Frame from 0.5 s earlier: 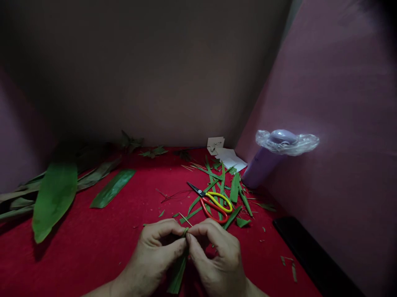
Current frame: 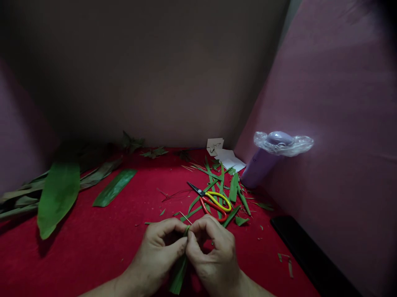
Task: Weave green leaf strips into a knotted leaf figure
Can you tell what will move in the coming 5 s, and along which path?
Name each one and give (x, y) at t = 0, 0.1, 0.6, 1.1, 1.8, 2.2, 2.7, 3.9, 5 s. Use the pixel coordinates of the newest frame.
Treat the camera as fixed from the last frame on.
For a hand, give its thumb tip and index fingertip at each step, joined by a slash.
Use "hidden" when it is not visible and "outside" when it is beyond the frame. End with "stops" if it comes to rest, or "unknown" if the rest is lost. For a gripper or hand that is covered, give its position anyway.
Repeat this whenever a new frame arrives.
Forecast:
knotted green leaf figure: (182, 262) (182, 263) (182, 261) (181, 259) (180, 258) (171, 236) (173, 245) (173, 248) (174, 242)
wooden toothpick: (186, 219) (186, 219) (186, 219) (186, 219) (186, 219) (189, 215) (194, 210) (188, 221) (202, 234)
left hand: (195, 240)/(195, 238) (197, 240)/(194, 238) (195, 238)/(192, 237) (195, 238)/(191, 236) (195, 237)/(188, 237) (181, 214)/(178, 213) (185, 221)/(180, 223) (187, 226)/(182, 226) (184, 223)/(181, 223)
right hand: (196, 233)/(191, 238) (195, 234)/(192, 239) (198, 236)/(194, 239) (197, 234)/(189, 233) (202, 228)/(197, 228) (191, 222)/(191, 225) (204, 216)/(197, 217) (198, 224)/(189, 227) (193, 229)/(190, 232)

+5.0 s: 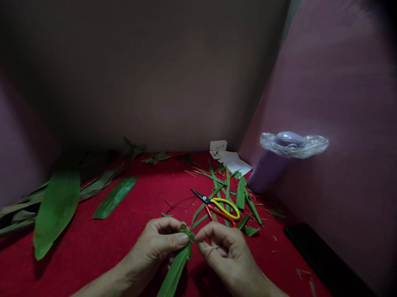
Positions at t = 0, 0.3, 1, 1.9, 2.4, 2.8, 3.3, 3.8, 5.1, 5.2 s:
knotted green leaf figure: (180, 260) (182, 263) (185, 266) (187, 267) (188, 267) (189, 269) (190, 272) (189, 274) (184, 267) (185, 266)
wooden toothpick: (210, 250) (208, 252) (210, 254) hidden hidden hidden hidden hidden (198, 238) (198, 238)
left hand: (190, 237)/(187, 237) (192, 240)/(189, 242) (193, 243)/(191, 242) (198, 247)/(194, 247) (196, 247)/(194, 248) (199, 249)/(198, 250) (199, 248)/(202, 252) (203, 249)/(197, 255) (196, 244)/(187, 240) (196, 242)/(188, 231)
right hand: (200, 243)/(197, 248) (199, 248)/(197, 246) (197, 246)/(199, 250) (194, 241)/(199, 241) (194, 239)/(199, 241) (193, 239)/(199, 241) (194, 239)/(200, 240) (197, 239)/(200, 239) (205, 243)/(200, 250) (204, 243)/(199, 251)

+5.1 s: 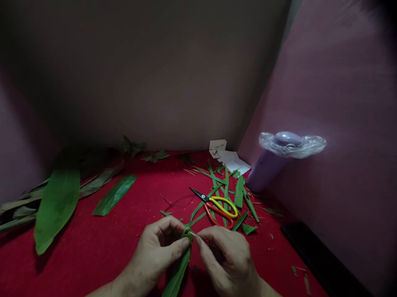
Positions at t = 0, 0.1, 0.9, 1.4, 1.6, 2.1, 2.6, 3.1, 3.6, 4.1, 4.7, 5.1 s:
knotted green leaf figure: (182, 263) (183, 262) (184, 264) (184, 263) (186, 263) (187, 266) stops
wooden toothpick: (195, 235) (196, 235) (206, 238) (203, 240) (203, 240) (201, 244) (201, 244) (200, 257) (199, 259) (198, 265) (198, 265) (201, 252)
left hand: (194, 240)/(185, 237) (194, 239)/(186, 228) (194, 241)/(189, 238) (194, 241)/(192, 233) (195, 240)/(193, 226) (197, 244)/(194, 237) (196, 245)/(194, 234) (194, 251)/(194, 237) (196, 253)/(196, 241) (194, 252)/(193, 242) (195, 250)/(193, 244) (197, 252)/(191, 246)
right hand: (203, 240)/(198, 247) (202, 240)/(197, 247) (194, 236)/(197, 242) (193, 235)/(195, 245) (194, 237)/(196, 247) (195, 243)/(194, 249) (196, 244)/(194, 249) (199, 253)/(193, 252) (199, 257)/(193, 255) (198, 256)/(193, 256) (200, 256)/(194, 257) (199, 250)/(194, 250)

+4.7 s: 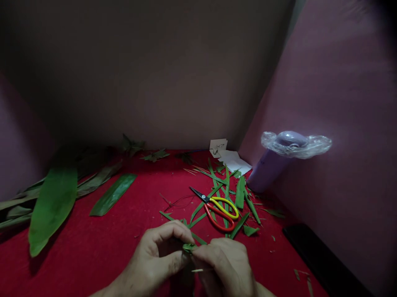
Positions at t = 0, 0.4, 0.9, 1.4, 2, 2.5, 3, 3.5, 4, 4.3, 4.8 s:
wooden toothpick: (198, 270) (202, 255) (207, 247) (205, 247) (201, 237) (207, 225) (207, 217) (209, 219) (205, 226) (203, 227) (203, 229)
left hand: (196, 254)/(194, 247) (198, 255)/(191, 249) (194, 245)/(196, 244) (197, 246)/(192, 245) (197, 248)/(194, 248) (196, 244)/(189, 243) (192, 241)/(185, 242) (194, 246)/(186, 244) (196, 247)/(189, 247) (197, 246)/(190, 248) (198, 247)/(190, 251)
right hand: (200, 260)/(194, 261) (200, 253)/(194, 254) (197, 247)/(197, 253) (196, 243)/(200, 257) (191, 235)/(202, 247) (198, 228)/(201, 241) (206, 222)/(206, 226) (209, 217)/(204, 220) (206, 219)/(200, 226) (205, 220)/(199, 228) (205, 221)/(199, 231)

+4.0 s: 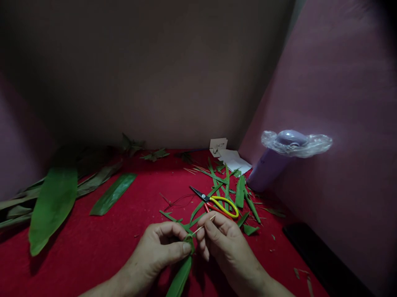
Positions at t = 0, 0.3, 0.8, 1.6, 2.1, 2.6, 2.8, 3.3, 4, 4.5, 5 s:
wooden toothpick: (204, 225) (203, 227) (203, 228) (204, 228) (208, 230) (206, 233) (206, 234) (204, 235) (204, 238) (203, 239) (201, 240)
right hand: (205, 218)/(200, 225) (205, 219)/(199, 227) (204, 220)/(198, 231) (202, 222)/(199, 231) (208, 224)/(204, 231) (206, 232)/(198, 237) (206, 233)/(199, 238) (207, 237)/(199, 241) (208, 240)/(198, 244) (207, 245)/(198, 244) (207, 248)/(196, 245)

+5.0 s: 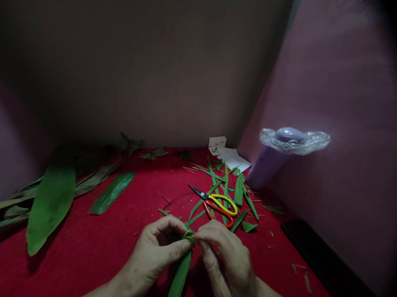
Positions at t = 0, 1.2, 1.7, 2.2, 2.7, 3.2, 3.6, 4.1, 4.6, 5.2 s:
knotted green leaf figure: (184, 266) (184, 266) (184, 265) (178, 259) (177, 296) outside outside outside outside outside
wooden toothpick: (200, 238) (199, 238) (198, 237) (202, 223) hidden hidden hidden hidden hidden hidden
left hand: (193, 242)/(186, 237) (194, 244)/(190, 238) (192, 242)/(190, 228) (188, 228)/(184, 211) (188, 260)/(185, 239) (192, 267)/(189, 243) (187, 273)/(189, 267) (190, 278)/(187, 266) (192, 281)/(186, 268) (191, 277)/(189, 270)
right hand: (206, 246)/(195, 243) (206, 246)/(194, 243) (205, 244)/(194, 242) (214, 226)/(202, 225) (190, 251)/(188, 252) (191, 252)/(193, 258) (191, 259)/(193, 263) (190, 258)/(192, 262) (188, 262)/(192, 265) (189, 262)/(197, 270)

